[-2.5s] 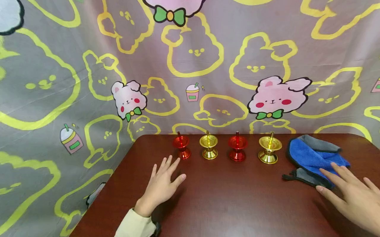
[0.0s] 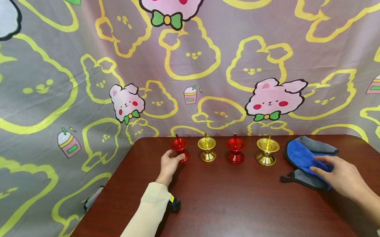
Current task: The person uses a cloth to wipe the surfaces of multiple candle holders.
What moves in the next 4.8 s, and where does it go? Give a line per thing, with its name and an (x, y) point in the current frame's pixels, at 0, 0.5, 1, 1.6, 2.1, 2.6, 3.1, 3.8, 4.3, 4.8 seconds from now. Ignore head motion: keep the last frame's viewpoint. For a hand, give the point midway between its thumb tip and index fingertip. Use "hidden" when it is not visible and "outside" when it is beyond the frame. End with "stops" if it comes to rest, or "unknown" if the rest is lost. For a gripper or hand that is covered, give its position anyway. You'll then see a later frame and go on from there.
red candle holder: (180, 150) (180, 150) (180, 150) (181, 151) (184, 160) (200, 170) (223, 181) (236, 191) (239, 194) (242, 198)
blue and gray cloth: (310, 161) (310, 161) (315, 162) (316, 165) (315, 170) (306, 179) (288, 190) (270, 202) (267, 201) (267, 207)
left hand: (181, 153) (182, 150) (182, 150) (183, 152) (187, 160) (204, 167) (227, 178) (241, 191) (244, 195) (248, 200)
right hand: (312, 165) (311, 171) (311, 171) (316, 173) (324, 170) (316, 171) (293, 173) (263, 179) (254, 188) (256, 193)

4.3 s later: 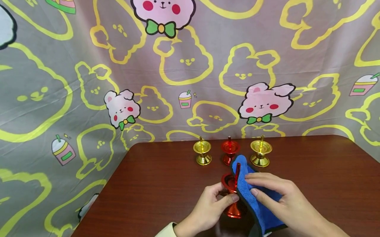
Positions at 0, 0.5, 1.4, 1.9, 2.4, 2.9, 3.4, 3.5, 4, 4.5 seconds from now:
red candle holder: (234, 194) (237, 198) (242, 198) (246, 200) (245, 201) (242, 198) (241, 194) (242, 194) (244, 194) (241, 197)
blue and gray cloth: (260, 199) (260, 204) (265, 204) (268, 204) (268, 205) (263, 205) (259, 205) (260, 205) (268, 204) (266, 205)
left hand: (240, 195) (243, 200) (243, 197) (247, 202) (248, 204) (247, 205) (244, 203) (246, 201) (246, 197) (244, 200)
right hand: (248, 187) (250, 192) (254, 187) (258, 186) (258, 191) (253, 192) (250, 192) (251, 190) (257, 184) (254, 187)

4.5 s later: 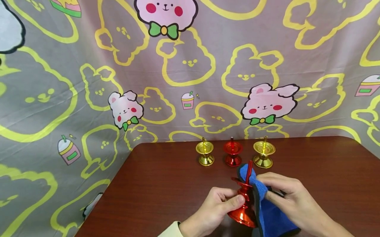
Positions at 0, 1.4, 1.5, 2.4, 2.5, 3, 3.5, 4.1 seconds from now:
red candle holder: (244, 198) (235, 190) (235, 190) (239, 200) (240, 201) (242, 205) (245, 209) (242, 199)
left hand: (247, 202) (242, 195) (242, 195) (246, 203) (247, 204) (246, 208) (249, 209) (247, 203)
right hand: (256, 188) (251, 185) (251, 184) (252, 182) (251, 183) (248, 186) (248, 187) (241, 179)

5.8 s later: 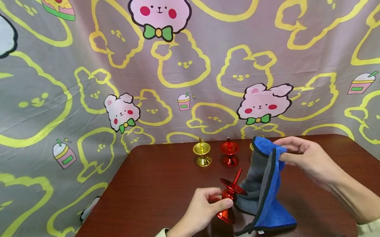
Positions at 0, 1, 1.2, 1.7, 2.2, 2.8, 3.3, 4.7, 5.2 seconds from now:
red candle holder: (229, 196) (235, 182) (236, 182) (235, 184) (233, 180) (226, 177) (229, 177) (232, 177) (229, 176)
blue and gray cloth: hidden (263, 203) (263, 204) (260, 203) (254, 197) (252, 193) (253, 198) (251, 200) (248, 198)
left hand: (233, 200) (237, 182) (237, 182) (238, 184) (235, 180) (229, 177) stops

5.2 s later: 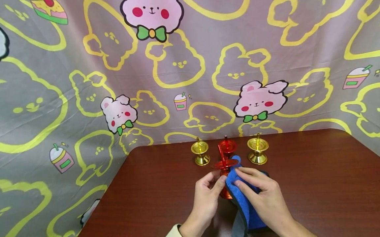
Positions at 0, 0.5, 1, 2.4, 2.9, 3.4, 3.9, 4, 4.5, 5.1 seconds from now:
right hand: (236, 177) (232, 186) (238, 174) (238, 173) (241, 173) (236, 183) (236, 181) (237, 178) (235, 174) (239, 186)

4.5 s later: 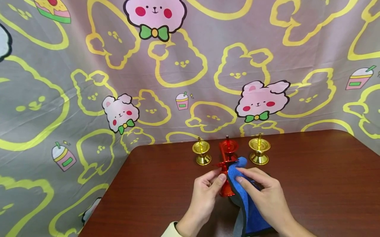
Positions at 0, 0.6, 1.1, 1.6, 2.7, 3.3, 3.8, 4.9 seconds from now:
right hand: (237, 174) (240, 186) (238, 185) (240, 179) (237, 183) (241, 171) (235, 178) (236, 175)

